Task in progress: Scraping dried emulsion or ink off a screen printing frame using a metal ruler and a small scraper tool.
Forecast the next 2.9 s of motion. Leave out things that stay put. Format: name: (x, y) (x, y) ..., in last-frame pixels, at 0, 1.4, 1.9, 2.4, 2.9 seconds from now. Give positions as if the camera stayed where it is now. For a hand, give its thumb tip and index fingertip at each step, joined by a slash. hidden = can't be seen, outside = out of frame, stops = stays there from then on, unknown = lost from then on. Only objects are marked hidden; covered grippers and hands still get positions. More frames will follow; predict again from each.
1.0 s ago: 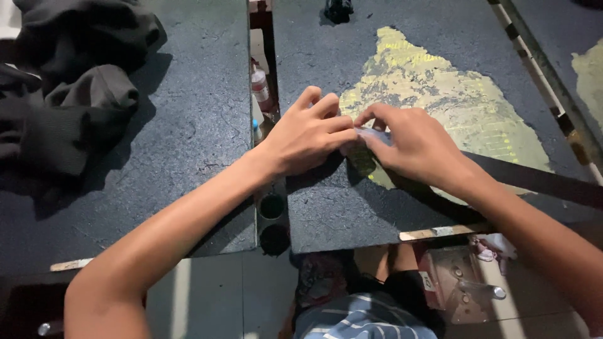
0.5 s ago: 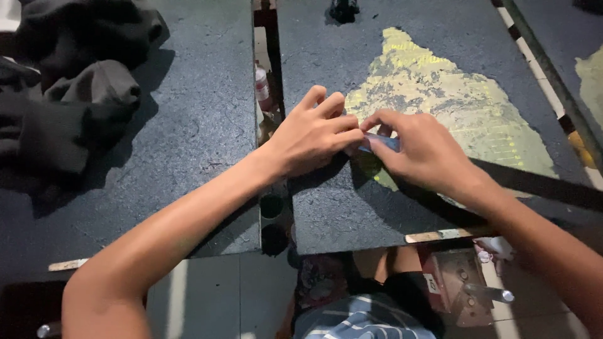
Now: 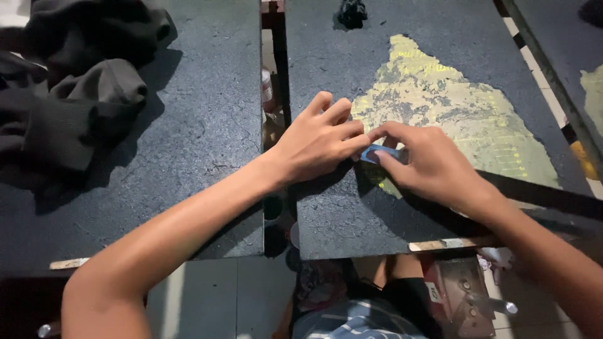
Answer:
long metal ruler: (504, 186) (418, 108) (416, 112) stops
left hand: (359, 134)/(364, 135) (360, 172)/(358, 173) (359, 155)/(363, 156) (376, 184)/(371, 161) (373, 164)/(366, 160)
right hand: (376, 158)/(372, 145) (425, 116)/(420, 104) (422, 120)/(416, 107) stops

